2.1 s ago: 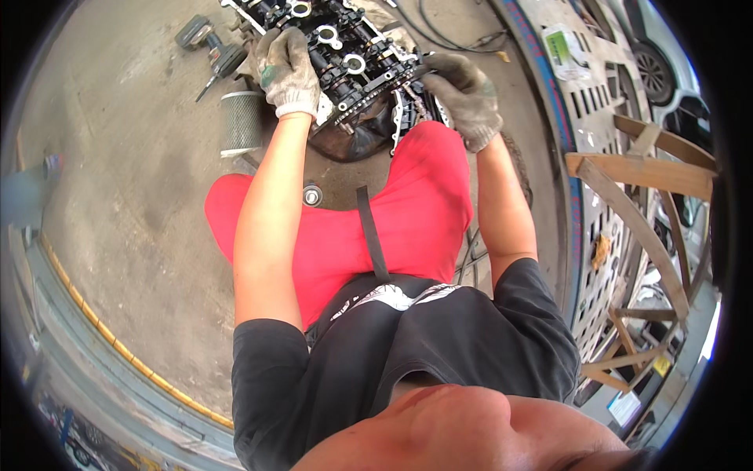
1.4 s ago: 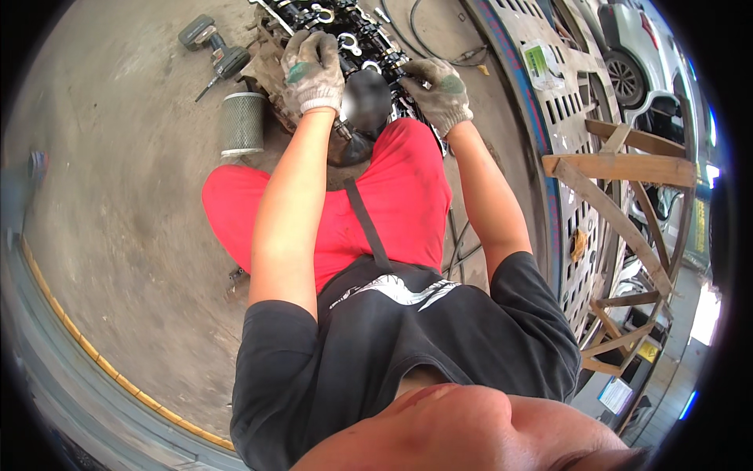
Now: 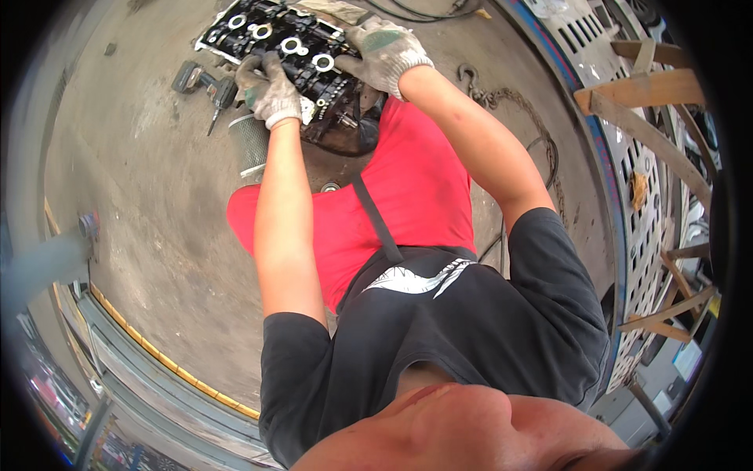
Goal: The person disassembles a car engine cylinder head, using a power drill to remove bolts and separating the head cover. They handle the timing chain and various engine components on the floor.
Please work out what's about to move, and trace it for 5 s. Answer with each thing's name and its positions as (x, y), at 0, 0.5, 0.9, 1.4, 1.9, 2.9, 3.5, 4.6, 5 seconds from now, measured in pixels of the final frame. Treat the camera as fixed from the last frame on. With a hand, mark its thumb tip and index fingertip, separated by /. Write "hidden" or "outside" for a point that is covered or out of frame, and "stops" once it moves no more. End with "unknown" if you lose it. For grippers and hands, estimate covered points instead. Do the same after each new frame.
short dark drive chain: hidden hidden (391, 98) (470, 90) (510, 121) stops
left hand: (270, 55)/(258, 62) (250, 63)/(234, 74) (234, 73)/(217, 86) (242, 66)/(228, 80) (239, 68)/(228, 81) (268, 59)/(263, 64) (277, 57)/(269, 61) (275, 59)/(266, 59) (265, 60)/(254, 65)
right hand: (345, 56)/(358, 38) (442, 92)/(447, 89) (399, 112)/(418, 112) (492, 59)/(478, 66) (481, 120)/(479, 117) (418, 53)/(416, 52) (326, 95)/(325, 83) (316, 107)/(326, 90) (305, 104)/(324, 92)

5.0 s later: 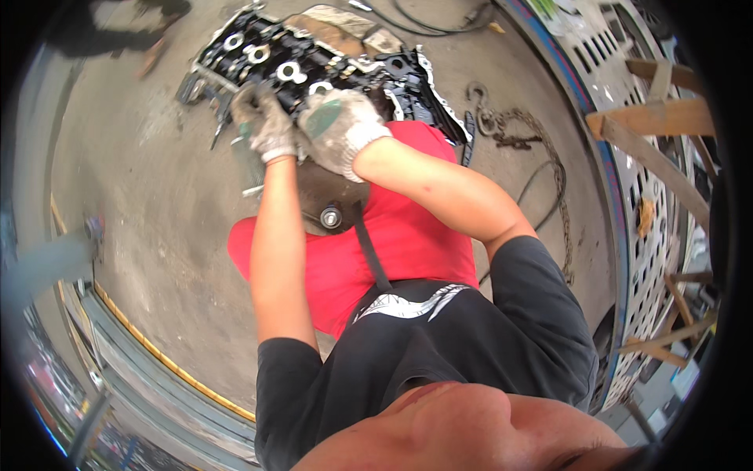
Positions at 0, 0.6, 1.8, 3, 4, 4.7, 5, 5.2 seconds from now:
left hand: (262, 84)/(252, 89) (252, 97)/(238, 102) (259, 97)/(246, 100) (279, 83)/(269, 82) (293, 77)/(283, 77) (288, 83)/(273, 83) (293, 92)/(288, 89) (282, 99)/(272, 88)
right hand: (302, 137)/(322, 122) (412, 80)/(413, 73) (407, 82)/(409, 78) (209, 49)/(206, 41) (215, 57)/(231, 39) (209, 63)/(230, 42) (243, 35)/(261, 26) (394, 34)/(404, 45)

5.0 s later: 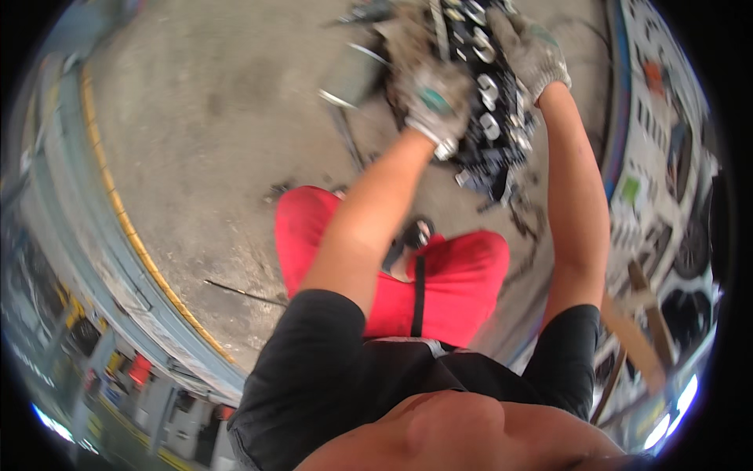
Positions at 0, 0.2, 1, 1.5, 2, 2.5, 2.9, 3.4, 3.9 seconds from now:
grey cordless impact drill: (374, 11) (374, 11) (374, 11) (374, 11) (374, 11) (374, 11) (374, 11) outside outside
left hand: (465, 90)/(463, 83) (457, 90)/(461, 75) (191, 293)/(191, 293) unknown
right hand: (494, 25)/(503, 26) (555, 147)/(547, 147) (442, 342)/(437, 347) (289, 246)/(286, 259) (252, 60)/(238, 76) outside outside outside outside

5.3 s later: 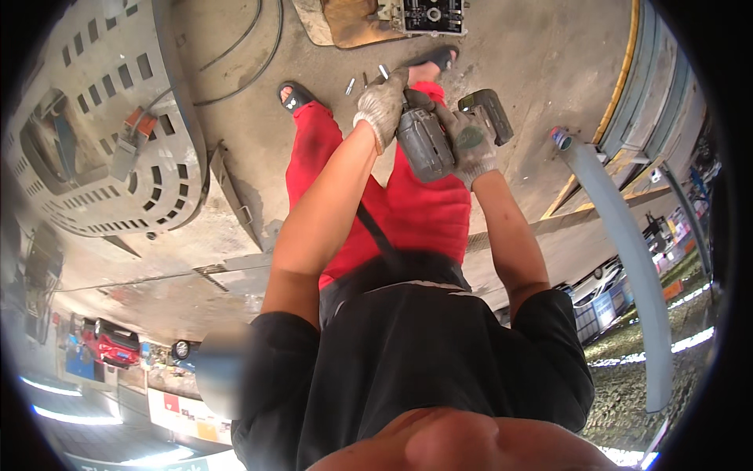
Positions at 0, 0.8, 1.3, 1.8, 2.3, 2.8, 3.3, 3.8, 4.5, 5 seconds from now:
grey cordless impact drill: (445, 132) (411, 59) (412, 52) (419, 47) (420, 44) (434, 47) (434, 44) (441, 42) (419, 17) (421, 12)
left hand: (400, 74)/(412, 88) (397, 10)/(406, 20) (399, 15)/(402, 23) (399, 11)/(404, 17) (397, 7)/(402, 13) (417, 11)/(419, 20) (418, 8)/(421, 15) (415, 9)/(419, 15) outside outside
right hand: (441, 146)/(438, 111) (403, 65)/(408, 55) (403, 58)/(415, 55) (412, 52)/(426, 47) (419, 50)/(426, 43) (428, 54)/(437, 50) (427, 48)/(438, 46) (437, 47)/(444, 40) (413, 19)/(428, 21) (416, 16)/(430, 17)

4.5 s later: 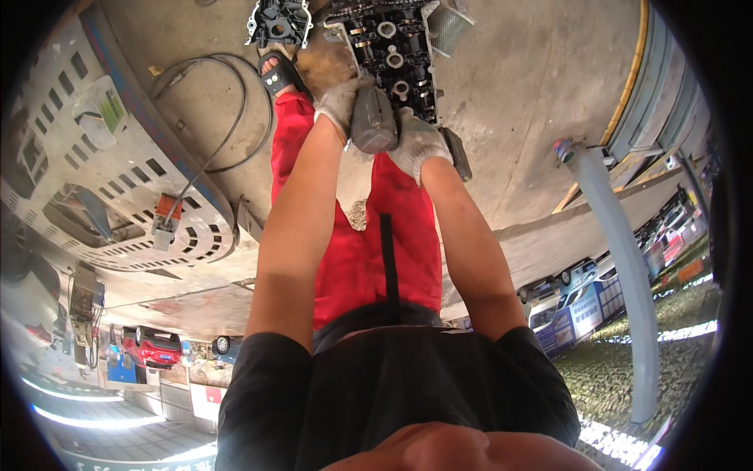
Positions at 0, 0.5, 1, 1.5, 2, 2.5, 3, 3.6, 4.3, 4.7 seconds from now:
grey cordless impact drill: (389, 127) (391, 123) (405, 126) (408, 119) (413, 119) (381, 92) (385, 89) (404, 97) (401, 87) (390, 78)
left hand: (368, 75)/(375, 83) (369, 74)/(376, 79) (387, 74)/(391, 81) (386, 70)/(393, 75) (384, 67)/(392, 74) (357, 40)/(364, 44) (358, 41)/(367, 46) (380, 41)/(386, 46) (377, 38)/(386, 42) (355, 27)/(365, 32)
right hand: (383, 134)/(401, 120) (385, 131)/(403, 116) (399, 137)/(413, 117) (393, 131)/(415, 112) (401, 130)/(420, 109) (372, 103)/(394, 86) (376, 105)/(400, 86) (394, 108)/(413, 88) (389, 97)/(410, 83) (376, 89)/(399, 69)

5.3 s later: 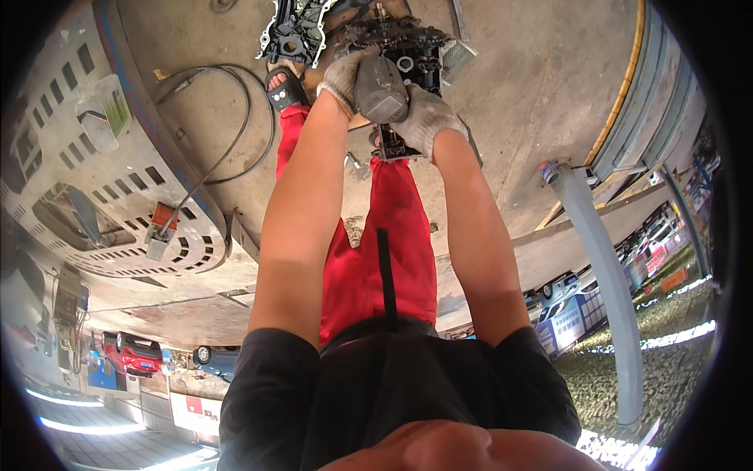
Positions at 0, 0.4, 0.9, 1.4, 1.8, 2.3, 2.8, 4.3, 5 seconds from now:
grey cordless impact drill: (394, 98) (403, 109) (413, 98) (412, 96) (441, 99) (457, 87) (449, 89) (475, 86) (432, 178)
left hand: (369, 48)/(376, 51) (376, 54)/(384, 56) (393, 47)/(397, 50) (390, 47)/(396, 50) (420, 45)/(426, 53) (417, 39)/(430, 38) (411, 48)/(429, 47) (440, 41)/(453, 43) (420, 132)/(424, 136)
right hand: (390, 119)/(408, 90) (395, 123)/(413, 95) (404, 114)/(419, 96) (405, 112)/(421, 92) (431, 113)/(444, 92) (448, 114)/(453, 99) (443, 115)/(449, 95) (482, 103)/(483, 77) (426, 182)/(430, 165)

